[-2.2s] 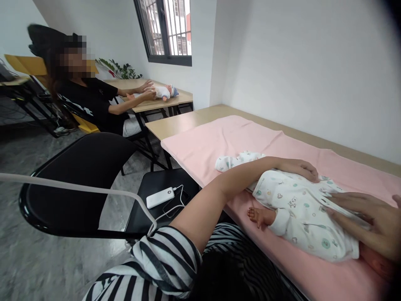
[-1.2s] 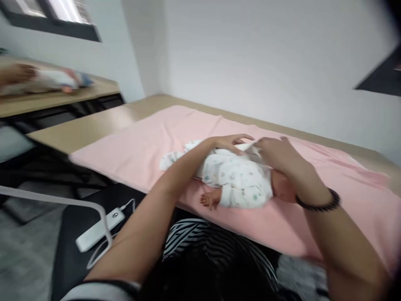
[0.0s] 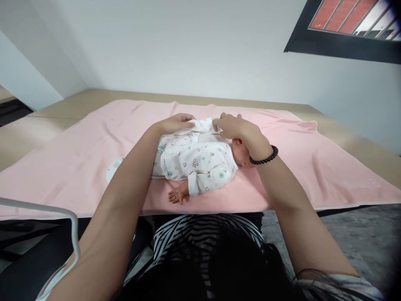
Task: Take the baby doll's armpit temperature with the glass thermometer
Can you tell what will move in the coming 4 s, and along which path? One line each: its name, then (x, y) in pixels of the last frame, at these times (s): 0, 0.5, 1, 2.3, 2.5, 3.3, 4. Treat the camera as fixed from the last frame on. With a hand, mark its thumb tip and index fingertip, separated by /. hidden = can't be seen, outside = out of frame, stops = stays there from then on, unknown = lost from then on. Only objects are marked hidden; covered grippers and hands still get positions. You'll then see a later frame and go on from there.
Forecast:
glass thermometer with blue tip: hidden hidden (220, 126) (225, 74) (226, 72) (217, 71) (246, 125)
left hand: (196, 128)/(197, 126) (187, 108)/(184, 109) (184, 104)/(181, 106) (222, 147)/(220, 147) unknown
right hand: (224, 135)/(217, 133) (223, 138)/(217, 139) (233, 122)/(228, 123) (248, 71)/(251, 69) (250, 70)/(252, 68) (240, 80)/(241, 74) (255, 127)/(258, 125)

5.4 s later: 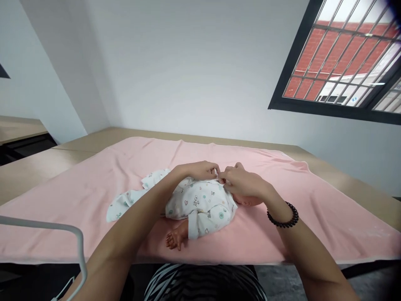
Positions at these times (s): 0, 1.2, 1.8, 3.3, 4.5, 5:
left hand: (216, 179)/(218, 180) (223, 188)/(223, 186) (220, 189)/(221, 187) (221, 188)/(223, 186) (220, 190)/(215, 184) (219, 189)/(216, 185)

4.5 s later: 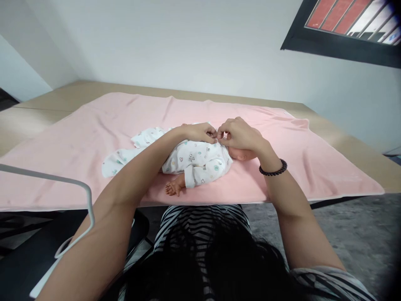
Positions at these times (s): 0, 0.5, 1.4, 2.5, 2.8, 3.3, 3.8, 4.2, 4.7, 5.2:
left hand: (215, 146)/(210, 141) (213, 146)/(211, 143) (213, 143)/(212, 141) (200, 141)/(198, 140) stops
right hand: (220, 139)/(222, 142) (222, 139)/(221, 143) (222, 143)/(222, 145) (206, 140)/(204, 141) (205, 139)/(204, 139) (205, 137)/(205, 139) (203, 136)/(204, 141) (202, 136)/(203, 138) (202, 136)/(202, 138) (205, 136)/(201, 138)

